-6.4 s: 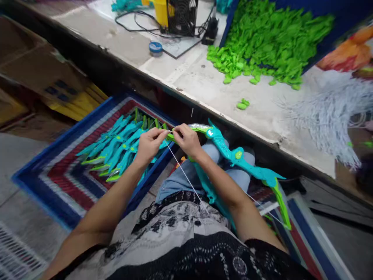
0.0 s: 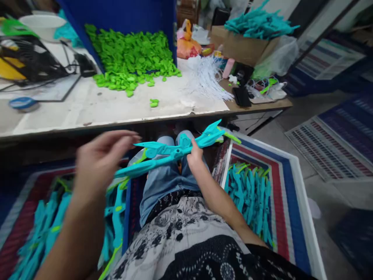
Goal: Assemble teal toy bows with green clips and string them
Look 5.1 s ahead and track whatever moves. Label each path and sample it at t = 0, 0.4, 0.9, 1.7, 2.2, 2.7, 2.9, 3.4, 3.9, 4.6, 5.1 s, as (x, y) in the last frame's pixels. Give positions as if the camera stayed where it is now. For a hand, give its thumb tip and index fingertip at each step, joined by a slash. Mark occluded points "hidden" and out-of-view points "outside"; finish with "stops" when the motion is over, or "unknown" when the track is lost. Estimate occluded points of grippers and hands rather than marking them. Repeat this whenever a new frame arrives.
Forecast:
teal toy bow with green tips: (182, 146) (174, 143) (168, 138) (172, 140) (175, 140) (172, 138) (172, 139) (173, 140) (173, 140) stops
teal toy bow with green tips: (172, 159) (177, 168) (183, 168) stops
small green clip: hidden hidden hidden (177, 105) (177, 106) (174, 139) (174, 138) (174, 141) (174, 136) hidden hidden
small green clip: (153, 105) (153, 105) (153, 105) (153, 105) (153, 105) (153, 105) (153, 105) (153, 105) (157, 102) (175, 103) (175, 129)
left hand: (127, 141)/(131, 133) (171, 151)/(167, 148) (174, 148)/(171, 140) (174, 146)/(167, 135) (177, 143)/(173, 135) (173, 129)/(173, 137) (174, 132)/(175, 137) (175, 137)/(173, 136) (172, 147)/(176, 138) (176, 136)/(175, 140) (179, 133)/(178, 139)
right hand: (192, 139)/(194, 139) (191, 152)/(194, 155) (191, 136)/(191, 141) (176, 105)/(180, 110) (181, 108)/(177, 107) (176, 142)/(174, 143) (174, 141)/(172, 142) (174, 142)/(171, 136) (163, 103)/(161, 103) (178, 109)/(174, 110) (177, 134)/(175, 133)

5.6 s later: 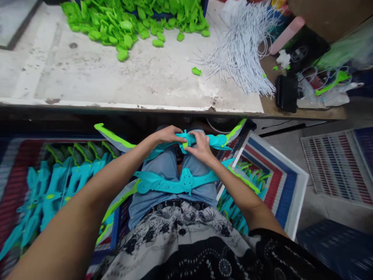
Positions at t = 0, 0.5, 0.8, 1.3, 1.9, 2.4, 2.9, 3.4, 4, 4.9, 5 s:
teal toy bow with green tips: (185, 142) (185, 142) (180, 138) (176, 137) (176, 137) (176, 137) (176, 137) (170, 135) (176, 147) stops
teal toy bow with green tips: (186, 181) (186, 181) (186, 181) (186, 181) (187, 176) (187, 177) (189, 179) (179, 172) (178, 173) (180, 175) (180, 175)
small green clip: hidden hidden hidden (176, 133) (176, 133) (176, 133) (176, 133) (172, 131) (176, 144) stops
small green clip: (196, 72) (196, 72) (192, 73) (192, 88) (192, 146) (187, 180) (189, 185) hidden hidden hidden hidden
small green clip: hidden hidden hidden hidden hidden hidden hidden (118, 54) (167, 93) (181, 175) (181, 176)
left hand: (187, 141)/(183, 139) (188, 146)/(185, 138) (184, 142)/(188, 134) (183, 189)/(185, 172) (189, 171)/(183, 174) (190, 175)/(186, 175) (188, 183)/(187, 172) (177, 152)/(174, 137) (174, 159)/(175, 150) (183, 166)/(181, 168) (183, 170)/(183, 170)
right hand: (184, 145)/(186, 133) (201, 81)/(197, 81) (197, 71)/(194, 75) (194, 86)/(191, 83) (193, 152)/(189, 146) (189, 185)/(183, 181) (191, 183)/(188, 169) (123, 59)/(117, 53) (168, 98)/(166, 90) (183, 178)/(178, 172) (182, 178)/(179, 172)

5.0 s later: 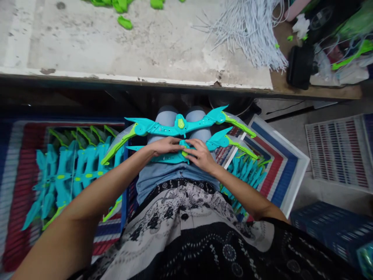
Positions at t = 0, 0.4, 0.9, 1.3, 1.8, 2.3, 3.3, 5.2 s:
teal toy bow with green tips: (184, 153) (181, 152) (178, 153) (175, 151) stops
small green clip: (185, 154) (181, 153) (179, 153) (175, 150) stops
white string: hidden hidden hidden hidden (240, 101) (232, 100) (228, 113) (188, 172)
white string: hidden hidden hidden hidden hidden (256, 79) (253, 95) (253, 160)
left hand: (187, 148)/(186, 149) (186, 150)/(183, 148) (182, 148)/(179, 144) (182, 129)/(179, 117) (190, 115)/(187, 105) (260, 101)/(254, 99) (263, 127)/(259, 128) (157, 170)/(156, 171)
right hand: (185, 156)/(182, 151) (181, 156)/(181, 139) (190, 130)/(189, 128) (240, 37)/(234, 31) (262, 66)/(263, 61) (257, 72)/(259, 72) (248, 137)/(243, 138) (261, 159)/(257, 162)

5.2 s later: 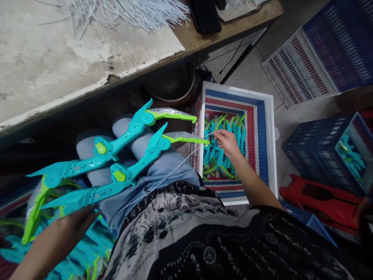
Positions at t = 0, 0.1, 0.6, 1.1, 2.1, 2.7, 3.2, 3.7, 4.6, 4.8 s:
teal toy bow with green tips: (103, 152) (103, 152) (103, 152) (102, 150) (104, 145) (23, 170) (63, 165) (63, 161) stops
small green clip: (101, 148) (101, 148) (101, 148) (100, 147) hidden (17, 166) hidden hidden hidden hidden
white string: (209, 135) (211, 119) (208, 119) (202, 115) (162, 122) (50, 173) outside (71, 160) (78, 157) (75, 158)
left hand: (101, 212)/(106, 212) (131, 182)/(133, 175) (202, 130)/(201, 139) (190, 126)/(191, 123) (127, 135)/(126, 136) outside unknown
right hand: (213, 131)/(214, 134) (221, 120)/(220, 127) (206, 116)/(202, 115) (198, 118)/(195, 120) (196, 119)/(196, 99) (141, 139)/(127, 136) (94, 160)/(83, 156) (91, 151)/(87, 150) stops

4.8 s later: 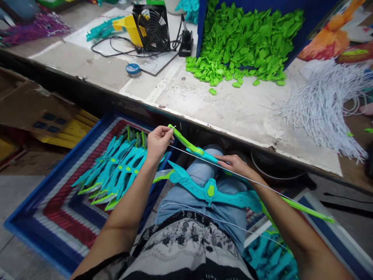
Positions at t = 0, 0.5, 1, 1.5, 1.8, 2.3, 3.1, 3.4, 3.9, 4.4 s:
teal toy bow with green tips: (220, 163) (219, 163) (220, 163) (220, 164) (222, 170) (220, 175) (219, 177) (222, 177) (224, 178) (212, 177)
white string: (239, 175) (238, 176) (237, 175) (238, 176) (238, 187) (228, 185) (233, 183) (238, 183) (243, 177) (241, 187)
left hand: (175, 129)/(173, 131) (171, 132)/(169, 133) (171, 131)/(171, 133) (175, 129)/(170, 126) (174, 131)/(171, 129) (171, 136)/(168, 133) (167, 122)/(166, 123) (168, 124)/(167, 125) (168, 123)/(168, 124) (175, 126)/(175, 130)
right hand: (218, 162)/(212, 156) (218, 163)/(212, 157) (218, 162)/(212, 157) (218, 162)/(212, 157) (211, 185)/(207, 175) (172, 133)/(171, 133) (167, 134)/(168, 138) (170, 124)/(168, 123) (171, 123)/(167, 123) (177, 125)/(176, 127)

